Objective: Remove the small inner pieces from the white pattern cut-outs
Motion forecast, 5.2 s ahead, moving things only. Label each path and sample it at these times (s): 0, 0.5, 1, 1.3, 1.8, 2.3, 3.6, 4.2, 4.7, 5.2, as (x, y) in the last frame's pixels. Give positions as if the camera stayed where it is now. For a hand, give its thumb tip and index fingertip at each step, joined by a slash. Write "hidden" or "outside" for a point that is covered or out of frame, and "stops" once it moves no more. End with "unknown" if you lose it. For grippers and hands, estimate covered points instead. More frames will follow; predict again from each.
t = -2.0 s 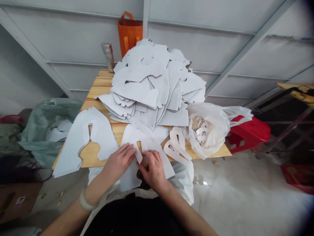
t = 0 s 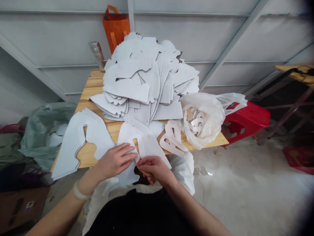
white shoe-upper pattern cut-out: (142, 146) (141, 146) (141, 147) (137, 147) (131, 149) (71, 166) (32, 144) stops
white shoe-upper pattern cut-out: (128, 88) (128, 88) (128, 88) (128, 88) (128, 88) (128, 88) (128, 88) (125, 86) (122, 83) (124, 82)
brown backing paper strip: (142, 170) (140, 165) (145, 179) hidden hidden hidden hidden hidden hidden hidden
left hand: (131, 160)/(137, 155) (130, 159)/(137, 157) (131, 161)/(138, 159) (132, 159)/(128, 160) (132, 152)/(127, 150) (92, 138)/(98, 132) (109, 97)/(107, 97) unknown
right hand: (138, 167)/(139, 167) (142, 173)/(140, 172) (144, 181)/(144, 185) (148, 181)/(150, 187) (159, 162)/(164, 165) (145, 167)/(143, 157) (160, 155)/(155, 158) (163, 161)/(158, 164) (161, 162)/(156, 165) (159, 165)/(155, 168)

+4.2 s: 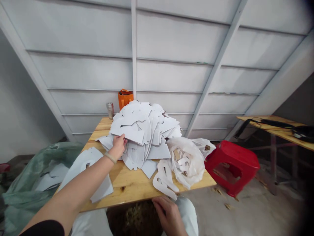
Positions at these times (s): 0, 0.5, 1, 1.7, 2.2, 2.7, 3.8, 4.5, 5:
white shoe-upper pattern cut-out: (127, 132) (126, 130) (127, 129) (124, 181) (128, 186) (134, 183) (127, 179) stops
small U-shaped adhesive piece: (165, 170) (165, 170) (165, 170) (165, 170) (164, 169) (162, 169) (131, 201) (131, 200) (131, 199)
right hand: (156, 202)/(151, 206) (154, 203)/(149, 209) (151, 206)/(148, 213) (172, 188)/(168, 185) (163, 180)/(161, 179) (164, 165)/(164, 169) (136, 195)/(138, 202) (132, 196)/(132, 204) (131, 194)/(132, 204)

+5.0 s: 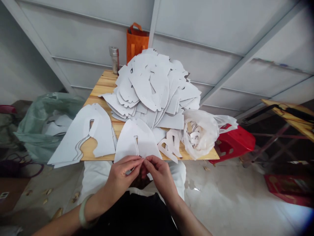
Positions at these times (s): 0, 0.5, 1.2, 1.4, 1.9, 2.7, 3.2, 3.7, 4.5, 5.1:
small U-shaped adhesive piece: (142, 162) (142, 162) (143, 162) (141, 163) (140, 163) (138, 164) (141, 168) (141, 172) (139, 162) (142, 155)
left hand: (139, 163)/(145, 161) (139, 162)/(145, 160) (140, 164)/(142, 163) (140, 165)/(142, 165) (139, 165)/(141, 165) (134, 159)/(134, 163) (135, 165)/(134, 170) (144, 166)/(139, 170) (132, 157)/(129, 163) (139, 158)/(134, 152)
right hand: (143, 159)/(143, 166) (143, 159)/(142, 166) (143, 163)/(141, 169) (143, 166)/(140, 172) (142, 165)/(139, 171) (143, 165)/(142, 170) (147, 160)/(147, 166) (145, 170)/(148, 180) (148, 167)/(147, 163) (143, 163)/(152, 157)

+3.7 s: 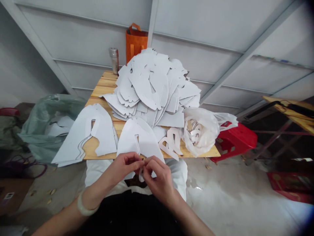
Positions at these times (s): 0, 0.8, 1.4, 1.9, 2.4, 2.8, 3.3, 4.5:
small U-shaped adhesive piece: (142, 168) (140, 159) (143, 153) (141, 145) (138, 138) stops
left hand: (145, 163)/(141, 167) (133, 155)/(130, 160) (140, 156)/(135, 150) (136, 148)/(132, 146) (134, 141)/(135, 138) stops
right hand: (146, 167)/(149, 176) (149, 164)/(148, 160) (145, 160)/(153, 154) (148, 146)/(150, 144) (143, 137)/(142, 136) stops

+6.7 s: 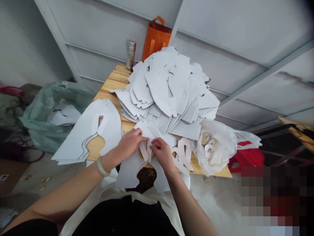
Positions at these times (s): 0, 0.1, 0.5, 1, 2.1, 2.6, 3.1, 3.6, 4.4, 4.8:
small U-shaped adhesive piece: (147, 144) (146, 144) (147, 146) (148, 147) (150, 151) stops
left hand: (142, 139)/(148, 140) (143, 140)/(149, 141) (144, 143)/(150, 145) (144, 145)/(150, 148) (140, 156)/(148, 153) (140, 159)/(145, 157) (140, 157)/(145, 156) (141, 160)/(146, 159) stops
right hand: (151, 146)/(152, 145) (151, 147)/(153, 145) (152, 147)/(154, 146) (152, 149)/(155, 148) (154, 165)/(156, 165) (153, 164)/(149, 165) (153, 165)/(150, 167) (151, 173)/(149, 177) (158, 176)/(160, 166) (154, 171)/(149, 170)

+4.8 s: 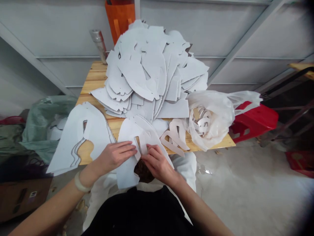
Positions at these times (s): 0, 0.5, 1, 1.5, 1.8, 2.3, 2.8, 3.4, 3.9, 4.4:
left hand: (131, 153)/(137, 152) (132, 155)/(137, 153) (130, 159)/(138, 158) (130, 159)/(136, 160) (131, 159)/(136, 161) (130, 162)/(137, 161) (137, 151)/(137, 152) (137, 152)/(140, 150) stops
right hand: (145, 160)/(139, 161) (147, 161)/(144, 168) (150, 165)/(149, 173) (150, 165)/(148, 173) (149, 165)/(148, 173) (148, 165)/(149, 173) (146, 163)/(144, 165) (148, 154)/(141, 157) (148, 152)/(143, 154) (145, 147)/(142, 147)

